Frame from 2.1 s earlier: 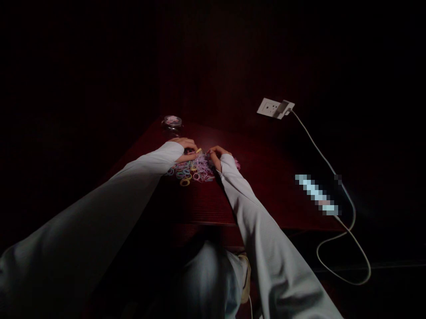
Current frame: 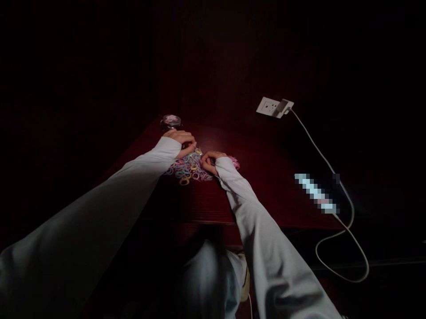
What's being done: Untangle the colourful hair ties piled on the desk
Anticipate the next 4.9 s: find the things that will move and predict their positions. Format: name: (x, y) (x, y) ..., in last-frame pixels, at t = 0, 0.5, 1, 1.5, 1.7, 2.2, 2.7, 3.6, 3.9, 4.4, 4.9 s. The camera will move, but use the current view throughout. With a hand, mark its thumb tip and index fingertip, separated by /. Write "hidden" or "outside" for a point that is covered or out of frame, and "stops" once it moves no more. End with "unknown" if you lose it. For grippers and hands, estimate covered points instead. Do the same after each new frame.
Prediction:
left hand: (195, 144)/(193, 146) (195, 145)/(193, 148) (195, 147)/(193, 149) (197, 163)/(198, 153) (196, 164)/(198, 154) (196, 155)/(196, 155) (196, 151)/(198, 152) (197, 151)/(197, 153) (197, 151)/(197, 152) (197, 150)/(198, 151) (198, 147)/(198, 150)
right hand: (201, 162)/(202, 164) (200, 167)/(201, 167) (198, 158)/(202, 161) (201, 157)/(201, 159) (202, 156)/(202, 159) (203, 155)/(204, 158) (205, 157)/(208, 158) stops

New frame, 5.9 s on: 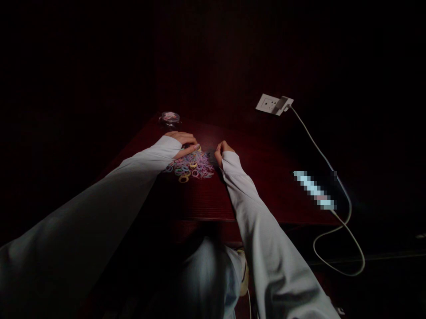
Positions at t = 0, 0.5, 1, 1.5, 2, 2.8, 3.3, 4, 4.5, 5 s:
left hand: (198, 145)/(196, 148) (197, 145)/(196, 148) (197, 144)/(196, 148) (197, 144)/(196, 148) (189, 132)/(189, 140) (191, 132)/(187, 139) (191, 132)/(188, 140) (198, 144)/(193, 149) (198, 144)/(198, 147) (198, 145)/(198, 147)
right hand: (215, 147)/(215, 150) (211, 148)/(213, 150) (209, 146)/(212, 151) (210, 147)/(213, 151) (207, 150)/(208, 151) (180, 163)/(178, 159) (184, 159)/(184, 159) (198, 147)/(199, 148) (200, 140)/(200, 153) (201, 142)/(202, 151)

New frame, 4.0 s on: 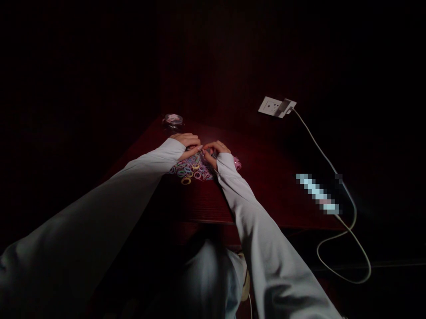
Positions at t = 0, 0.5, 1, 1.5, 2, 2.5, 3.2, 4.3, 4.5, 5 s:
thin pink hair tie: (203, 147) (204, 146) (204, 146) (205, 147) (204, 146) (204, 146) (204, 147) (206, 145) (207, 144) (220, 145)
left hand: (200, 146)/(196, 152) (201, 146)/(200, 150) (201, 147)/(200, 150) (200, 146)/(200, 150) (201, 147)/(201, 149) (200, 147)/(200, 149) (200, 147)/(200, 150) (191, 141)/(189, 144) (191, 141)/(188, 144) (200, 148)/(197, 150)
right hand: (200, 150)/(202, 150) (202, 143)/(203, 155) (203, 144)/(205, 153) (205, 143)/(204, 151) (202, 144)/(202, 149) (202, 144)/(205, 152) (204, 146)/(207, 155) (219, 146)/(218, 150) (220, 145)/(218, 149) (224, 145)/(222, 147)

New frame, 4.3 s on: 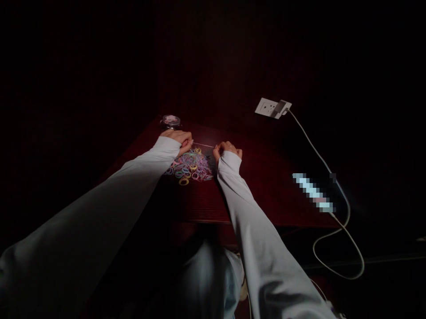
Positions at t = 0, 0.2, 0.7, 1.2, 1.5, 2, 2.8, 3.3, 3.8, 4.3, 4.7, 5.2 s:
thin pink hair tie: (204, 145) (204, 145) (217, 145) (229, 158) (228, 160) hidden hidden hidden hidden hidden hidden hidden
left hand: (188, 142)/(186, 145) (189, 142)/(186, 145) (198, 149)/(195, 151) (196, 150)/(194, 152) (196, 149)/(194, 151) (198, 150)/(196, 151) (197, 165)/(201, 159) (197, 157)/(200, 157) (197, 152)/(201, 152) (195, 154)/(198, 153) (192, 161)/(196, 152) (193, 156)/(197, 153)
right hand: (216, 147)/(215, 151) (217, 145)/(216, 150) (221, 145)/(219, 148) (233, 153)/(233, 156) (234, 151)/(233, 155) (214, 153)/(214, 153) (210, 167)/(207, 165) (211, 164)/(208, 163) (210, 164)/(207, 163) (209, 155)/(208, 156) (201, 151)/(200, 152) (199, 156)/(199, 161)

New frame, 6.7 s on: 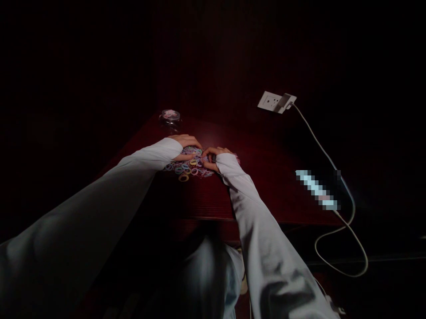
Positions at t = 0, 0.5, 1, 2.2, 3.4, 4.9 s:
left hand: (195, 154)/(202, 150) (194, 154)/(202, 150) (194, 154)/(202, 151) (194, 152)/(200, 147) (197, 150)/(196, 153) (196, 145)/(196, 147)

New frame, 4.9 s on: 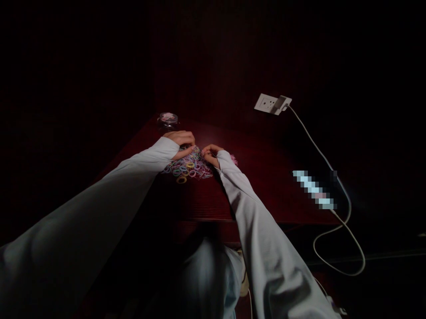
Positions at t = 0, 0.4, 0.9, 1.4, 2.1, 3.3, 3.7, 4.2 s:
right hand: (199, 154)/(201, 153) (199, 152)/(201, 153) (198, 149)/(203, 150) (198, 148)/(201, 152) (197, 152)/(200, 153) (195, 147)/(204, 153) (200, 144)/(207, 148) unknown

